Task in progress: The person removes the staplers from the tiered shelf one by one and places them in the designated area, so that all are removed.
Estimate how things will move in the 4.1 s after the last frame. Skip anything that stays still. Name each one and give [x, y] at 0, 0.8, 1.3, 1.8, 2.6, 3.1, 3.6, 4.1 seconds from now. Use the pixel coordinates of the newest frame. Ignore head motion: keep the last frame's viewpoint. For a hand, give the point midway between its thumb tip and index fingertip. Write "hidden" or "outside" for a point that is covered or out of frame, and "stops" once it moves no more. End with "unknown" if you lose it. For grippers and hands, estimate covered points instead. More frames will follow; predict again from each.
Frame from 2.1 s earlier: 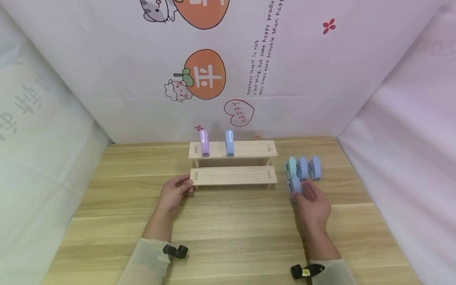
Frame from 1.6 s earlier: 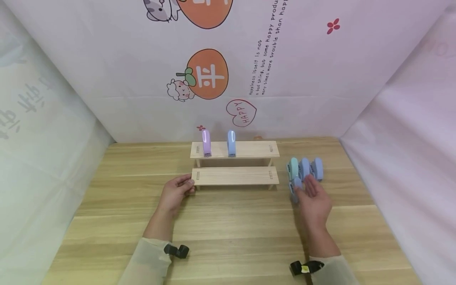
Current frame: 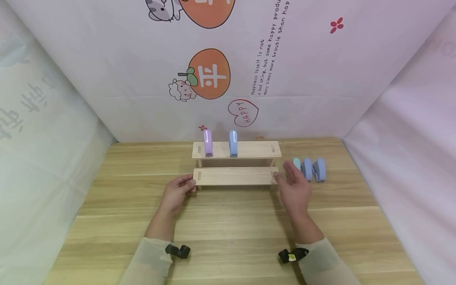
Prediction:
right hand: [286, 166] [274, 161] [266, 158] [259, 154] [250, 150] [245, 147] [240, 144] [235, 141]

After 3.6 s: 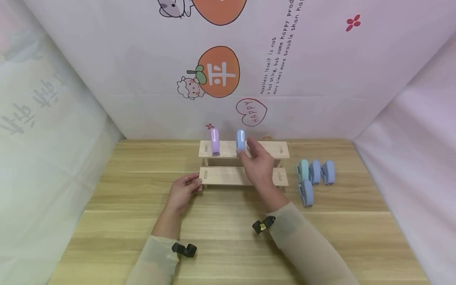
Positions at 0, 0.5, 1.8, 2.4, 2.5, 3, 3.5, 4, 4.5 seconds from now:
blue stapler: [241, 142] [240, 142] [243, 142] [259, 142] [261, 143] [271, 145] [278, 147] [286, 149] [295, 154]
right hand: [248, 144] [243, 141] [247, 142] [265, 142] [268, 143] [277, 145] [284, 147] [291, 149] [301, 154]

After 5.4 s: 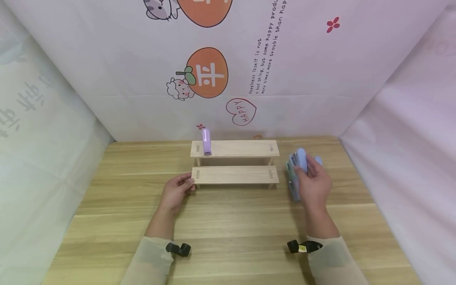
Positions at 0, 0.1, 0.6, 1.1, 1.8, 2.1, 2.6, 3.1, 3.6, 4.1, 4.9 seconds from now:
blue stapler: [300, 161] [302, 162] [309, 169] [314, 175] [314, 182] [313, 183] [313, 186] [311, 188] stops
right hand: [305, 161] [307, 162] [316, 169] [319, 176] [319, 183] [319, 184] [318, 187] [316, 188] [315, 189] [315, 189] [319, 184]

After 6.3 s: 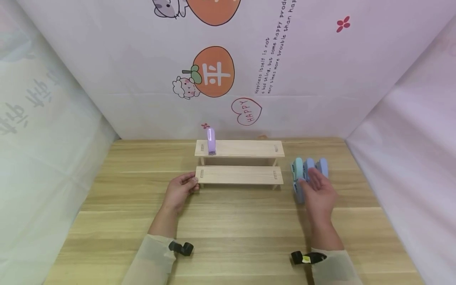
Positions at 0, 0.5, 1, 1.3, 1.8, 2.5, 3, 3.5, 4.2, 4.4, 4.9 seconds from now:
right hand: [310, 174] [302, 170] [298, 167] [293, 165] [286, 162] [276, 159] [267, 156] [257, 153] [245, 147] [243, 147] [235, 146]

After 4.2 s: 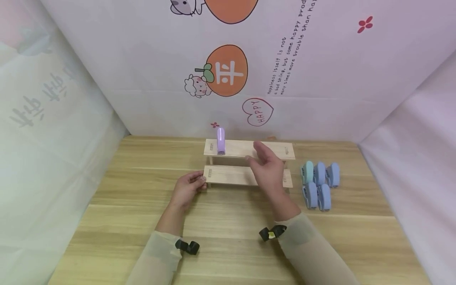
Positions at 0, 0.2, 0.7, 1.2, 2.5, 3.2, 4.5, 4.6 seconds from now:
purple stapler: [221, 140] [221, 140] [221, 140] [221, 140] [221, 140] [221, 139] [234, 144] [235, 145]
right hand: [255, 149] [254, 148] [246, 147] [239, 145] [225, 141] [225, 139] [239, 145] [241, 145]

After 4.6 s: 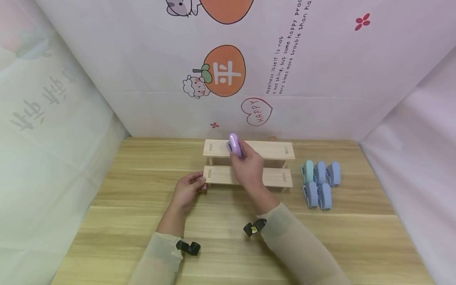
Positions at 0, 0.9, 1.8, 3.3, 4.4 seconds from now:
purple stapler: [234, 145] [248, 153] [264, 165] [288, 173] [304, 174]
right hand: [239, 145] [253, 153] [269, 166] [293, 173] [310, 176]

